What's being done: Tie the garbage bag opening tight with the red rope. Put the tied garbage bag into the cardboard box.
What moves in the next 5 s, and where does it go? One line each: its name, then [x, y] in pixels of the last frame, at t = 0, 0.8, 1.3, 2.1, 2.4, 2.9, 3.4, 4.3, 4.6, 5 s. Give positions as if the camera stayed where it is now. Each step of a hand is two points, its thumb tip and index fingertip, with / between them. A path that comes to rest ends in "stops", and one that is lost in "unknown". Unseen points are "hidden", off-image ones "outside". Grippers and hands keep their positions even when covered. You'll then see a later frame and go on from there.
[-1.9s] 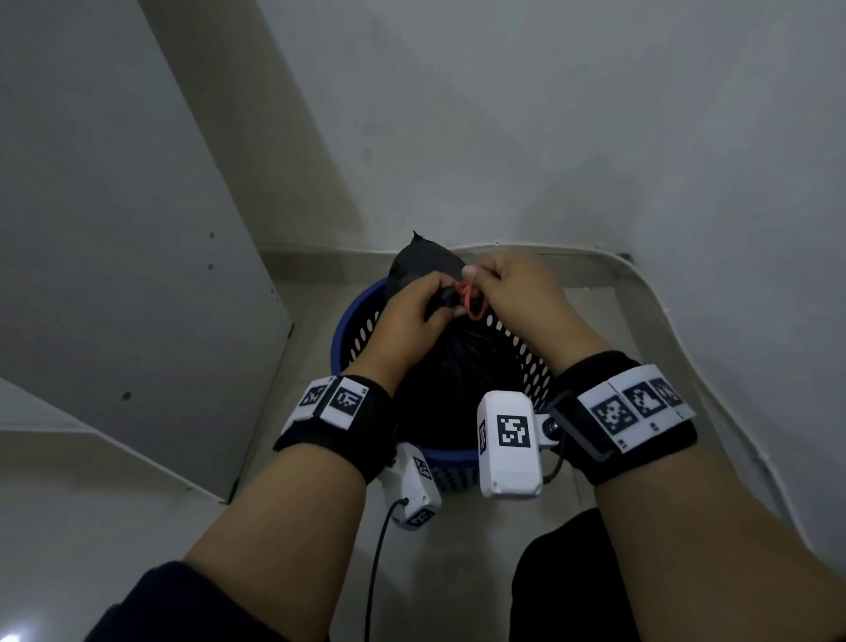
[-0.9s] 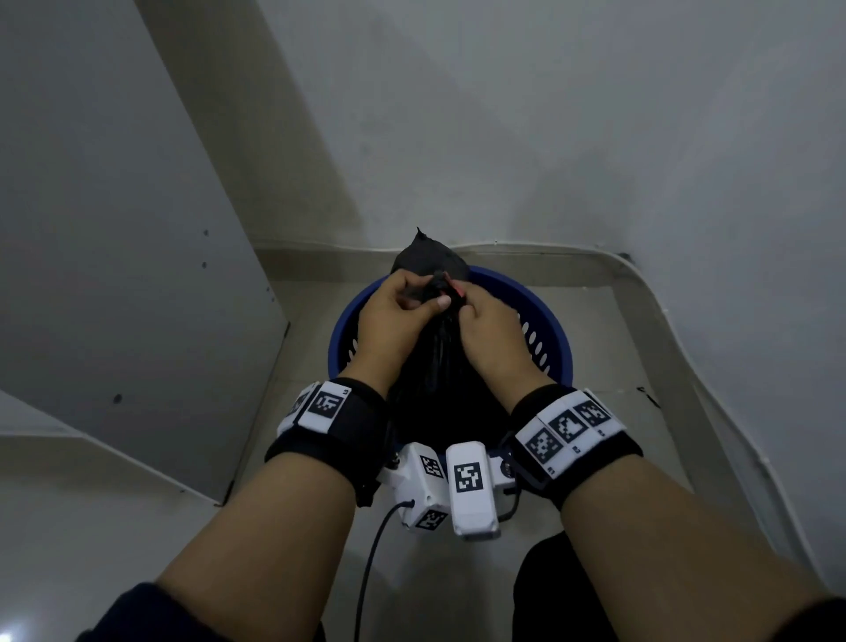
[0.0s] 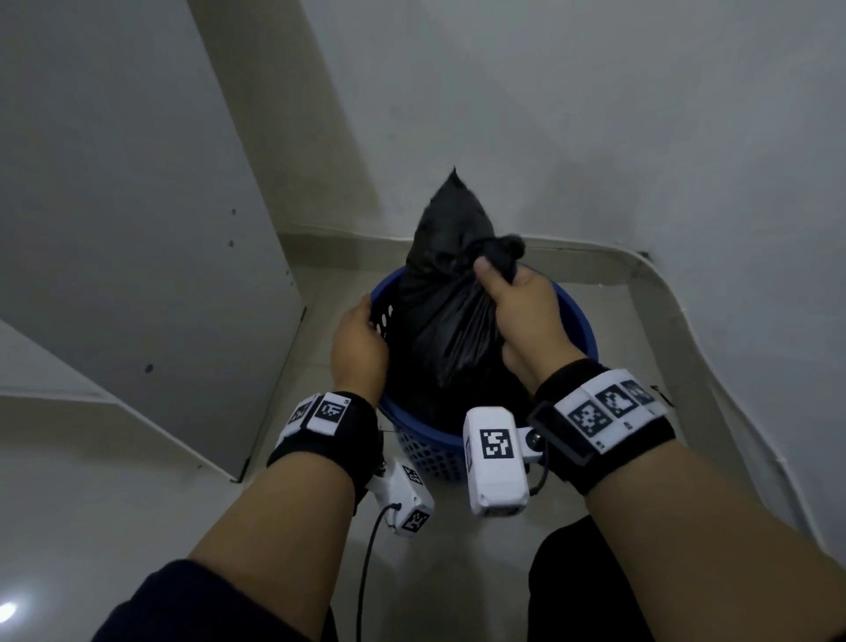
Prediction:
filled black garbage bag: [446, 315] [475, 147] hidden hidden hidden hidden hidden hidden hidden hidden
blue perforated trash can: [456, 410] [420, 304] [420, 304] [420, 304] [420, 304] [420, 304] hidden hidden hidden hidden
left hand: [365, 324]/[377, 292] [451, 201]/[380, 166] unknown
right hand: [477, 259]/[469, 262] [550, 7]/[516, 80] unknown

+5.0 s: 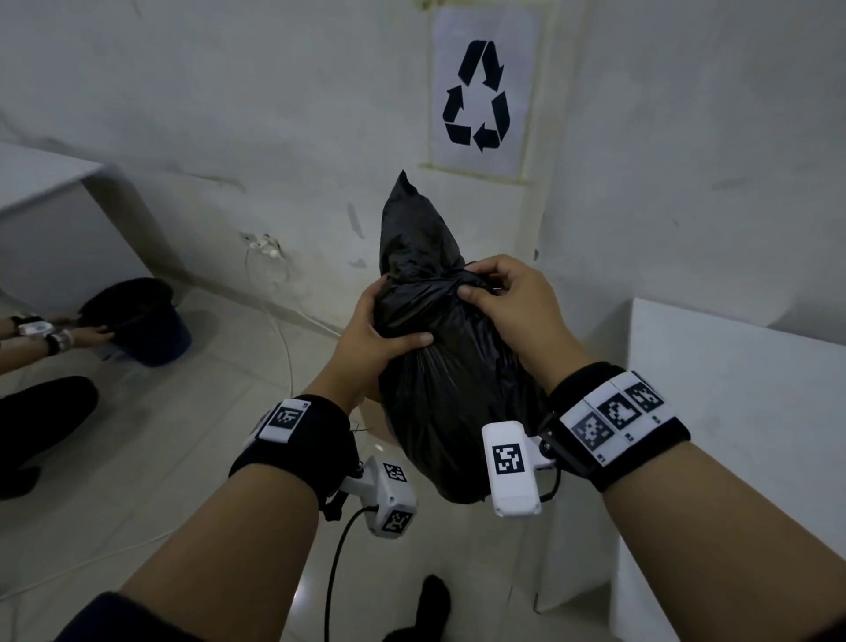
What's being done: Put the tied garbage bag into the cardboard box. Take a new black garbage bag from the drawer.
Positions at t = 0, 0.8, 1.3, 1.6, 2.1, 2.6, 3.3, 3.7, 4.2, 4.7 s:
filled black garbage bag: [446, 351] [394, 318] [415, 363] [407, 373] [399, 396] [396, 393] [427, 388] [427, 388] [427, 388] hidden
left hand: [433, 338]/[397, 281] [392, 334]/[383, 311] [404, 409]/[397, 392] [403, 417]/[392, 412] [404, 417]/[391, 412] [404, 418]/[391, 413] [393, 415]/[400, 381] [406, 388]/[425, 341] [651, 479]/[691, 413] outside
right hand: [460, 290]/[464, 275] [430, 298]/[434, 291] [443, 325]/[446, 321] [430, 337]/[430, 333] [422, 387]/[424, 382] [425, 409]/[417, 394] [437, 406]/[440, 390] [480, 396]/[498, 368] [790, 614]/[838, 572] outside

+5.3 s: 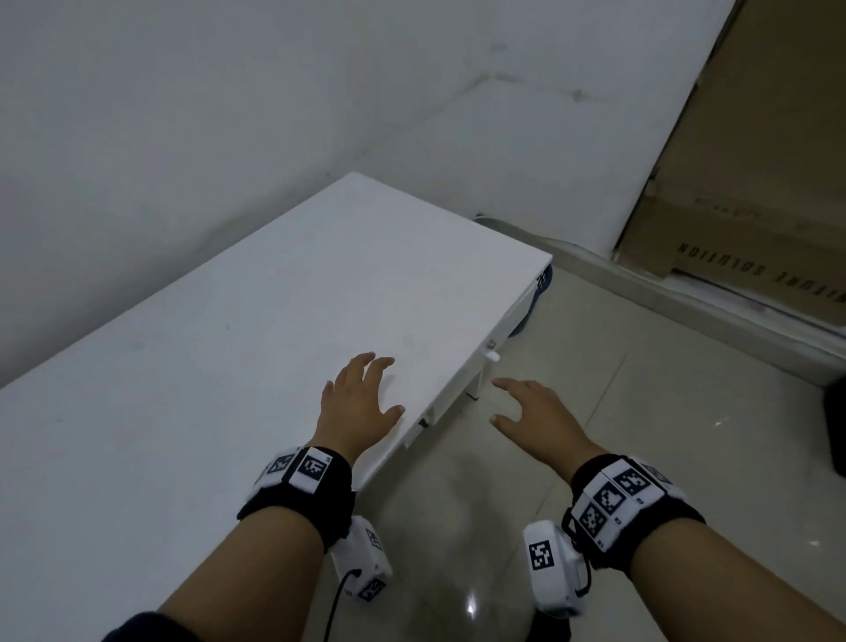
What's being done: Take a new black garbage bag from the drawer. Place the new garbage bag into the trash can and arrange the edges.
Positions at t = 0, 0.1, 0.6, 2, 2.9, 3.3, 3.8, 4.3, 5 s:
white desk drawer: [478, 364] [478, 364] [488, 354] [519, 384] [528, 373] [515, 359] [489, 351] [492, 344] hidden
new black garbage bag: hidden hidden hidden [511, 366] [527, 361] [484, 303] [436, 302] [454, 275] [562, 114]
left hand: [403, 407]/[388, 361] [430, 395]/[408, 352] [466, 353]/[437, 325] [493, 390]/[476, 393] [525, 383]/[515, 382] [460, 333]/[446, 312] [423, 335]/[399, 314] [435, 312]/[414, 284] [527, 152]/[489, 119]
right hand: [492, 416]/[493, 379] [508, 393]/[509, 365] [497, 357]/[497, 350] [549, 405]/[550, 411] [554, 400]/[552, 407] [536, 383]/[536, 383] [496, 361]/[491, 364] [526, 277]/[520, 287] [605, 94]/[612, 95]

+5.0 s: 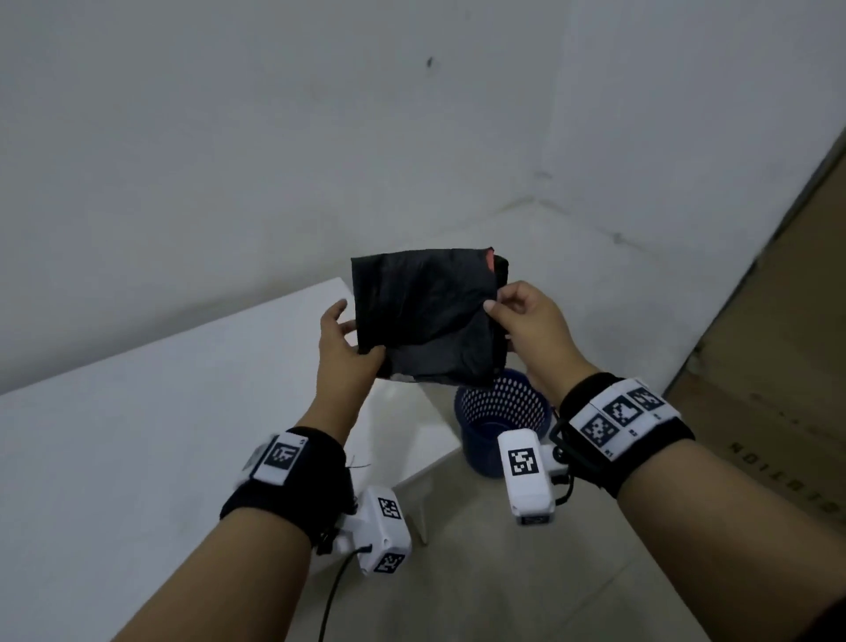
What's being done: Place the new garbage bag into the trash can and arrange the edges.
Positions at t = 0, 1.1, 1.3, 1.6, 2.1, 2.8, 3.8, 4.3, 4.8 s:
new black garbage bag: [428, 315] [539, 242] [545, 242] [555, 249] [567, 265] [540, 283] [520, 295] [510, 321] [506, 371]
left hand: [381, 346]/[348, 301] [520, 203]/[523, 212] [524, 200]/[530, 210] [535, 209]/[540, 219] [541, 226]/[546, 233] [476, 256]/[470, 255] [465, 300]/[453, 287] [469, 322]/[445, 300] [468, 374]/[458, 354]
right hand: [483, 304]/[488, 308] [553, 225]/[548, 222] [552, 208]/[549, 209] [547, 218]/[551, 222] [546, 222]/[552, 229] [569, 265]/[564, 256] [577, 285]/[556, 279] [549, 307]/[530, 301] [543, 357]/[528, 352]

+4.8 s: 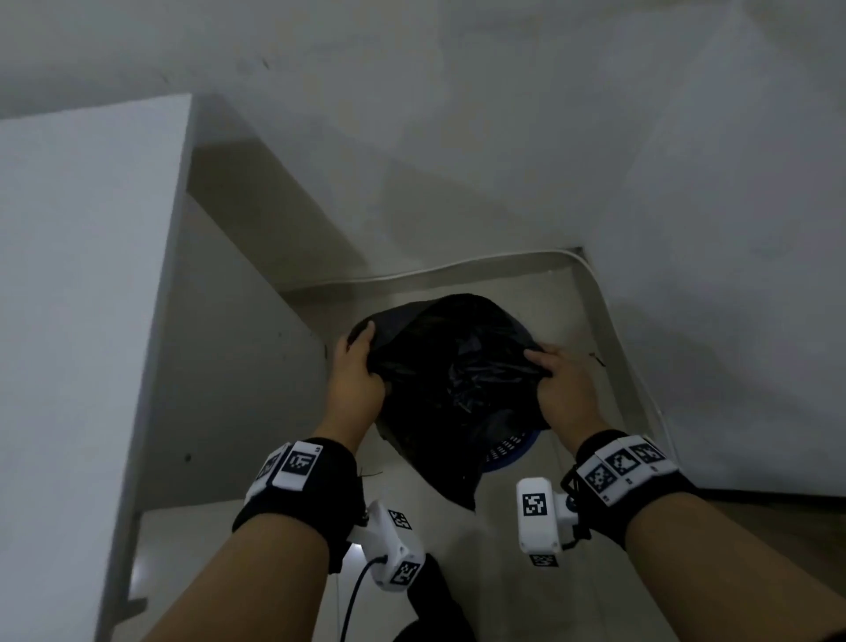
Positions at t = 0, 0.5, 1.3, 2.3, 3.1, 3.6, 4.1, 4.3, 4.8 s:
new black garbage bag: [453, 384] [464, 391] [473, 375] [474, 368] [472, 374] [463, 380] [467, 401] [465, 413] [471, 433]
left hand: [368, 373]/[373, 323] [415, 359]/[392, 334] [455, 344]/[457, 319] [421, 308]/[418, 316] [435, 359]/[431, 330] [437, 394]/[431, 374] [447, 418]/[446, 394] [455, 471]/[446, 440] [440, 462]/[437, 462]
right hand: [543, 379]/[526, 353] [527, 380]/[527, 345] [502, 350]/[501, 330] [532, 339]/[520, 326] [519, 347]/[516, 343] [515, 347]/[511, 334] [484, 415]/[481, 391] [486, 460]/[484, 425] [497, 471]/[512, 478]

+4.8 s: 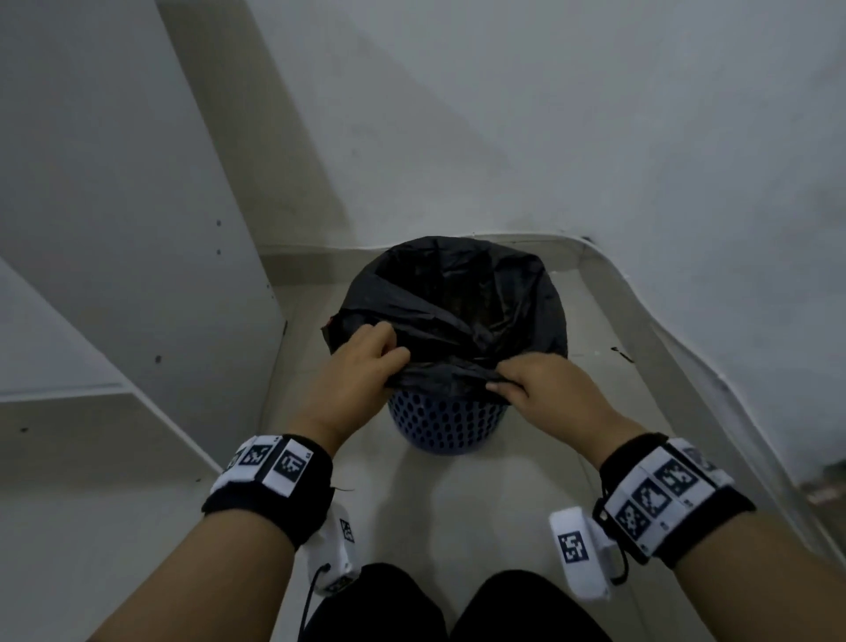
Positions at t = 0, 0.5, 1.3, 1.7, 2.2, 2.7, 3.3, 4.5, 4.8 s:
new black garbage bag: [449, 315] [454, 329] [447, 331] [449, 335] [476, 336] [475, 348] [470, 340] [423, 313] [422, 312]
left hand: [400, 370]/[395, 365] [433, 351]/[424, 346] [439, 336]/[443, 336] [407, 323]/[413, 304] [380, 323]/[382, 326] [383, 326]/[386, 315] [372, 331]/[370, 317] [396, 417]/[400, 398] [365, 398]/[324, 379]
right hand: [488, 382]/[512, 396] [516, 342]/[505, 358] [466, 334]/[454, 333] [478, 341]/[466, 333] [463, 360]/[451, 333] [493, 344]/[486, 297] [425, 364]/[417, 365] [471, 371]/[463, 377] [478, 359]/[472, 361]

